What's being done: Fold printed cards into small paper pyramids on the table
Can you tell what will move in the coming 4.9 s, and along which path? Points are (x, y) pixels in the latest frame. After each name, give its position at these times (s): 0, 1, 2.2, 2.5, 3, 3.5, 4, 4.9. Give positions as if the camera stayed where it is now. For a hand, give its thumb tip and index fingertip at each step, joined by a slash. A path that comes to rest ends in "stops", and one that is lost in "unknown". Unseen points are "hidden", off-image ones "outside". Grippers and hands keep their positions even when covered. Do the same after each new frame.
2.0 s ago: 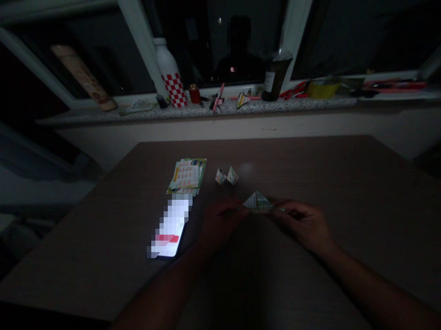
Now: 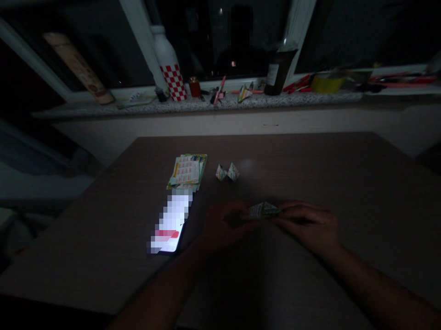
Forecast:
partly folded printed card: (263, 211) (261, 221) (260, 200) (259, 199) (259, 200) (256, 201) (256, 201) (259, 203)
left hand: (255, 225)/(249, 215) (256, 225)/(262, 226) (249, 207)/(247, 208) (248, 204)/(245, 206) (250, 205)/(241, 203) (261, 211)/(253, 202) (261, 212)/(251, 205) (258, 212)/(262, 201)
right hand: (274, 220)/(278, 221) (266, 227)/(270, 227) (268, 207)/(276, 210) (268, 205)/(276, 209) (267, 205)/(278, 209) (265, 207)/(277, 213) (263, 209)/(269, 206) (265, 210)/(267, 203)

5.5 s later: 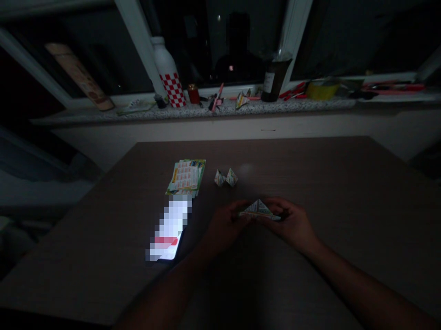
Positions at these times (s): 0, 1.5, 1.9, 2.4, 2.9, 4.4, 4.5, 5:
left hand: (252, 217)/(253, 204) (250, 221)/(252, 200) (258, 218)/(260, 212) (259, 219)/(258, 219) (255, 219)/(260, 214) (259, 218)/(257, 215) (258, 217)/(256, 215) (260, 225)/(262, 222)
right hand: (258, 218)/(259, 205) (272, 211)/(271, 204) (268, 220)/(261, 217) (267, 221)/(261, 220) (270, 222)/(263, 220) (271, 218)/(269, 216) (271, 218)/(270, 216) (270, 227)/(263, 225)

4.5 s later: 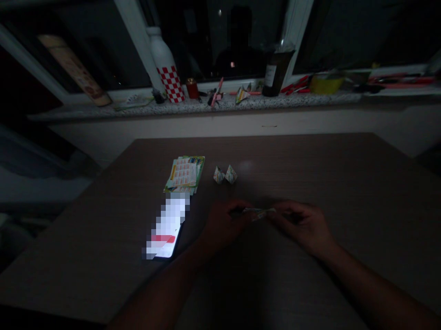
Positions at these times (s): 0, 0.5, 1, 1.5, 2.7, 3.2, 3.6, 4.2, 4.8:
partly folded printed card: (259, 214) (260, 212) (260, 210) (261, 208) (243, 211) (247, 215) (244, 213) (248, 215) (249, 218)
left hand: (257, 215)/(255, 212) (259, 223)/(262, 220) (254, 221)/(255, 220) (235, 211)/(237, 206) (260, 216)/(258, 223) (264, 221)/(261, 230) (259, 220)/(255, 226) (261, 223)/(254, 227) (266, 225)/(259, 231)
right hand: (271, 216)/(270, 214) (270, 226)/(262, 223) (267, 230)/(262, 229) (279, 220)/(270, 217) (266, 223)/(263, 219) (266, 220)/(271, 217) (264, 226)/(262, 215) (264, 225)/(263, 228) (271, 221)/(266, 233)

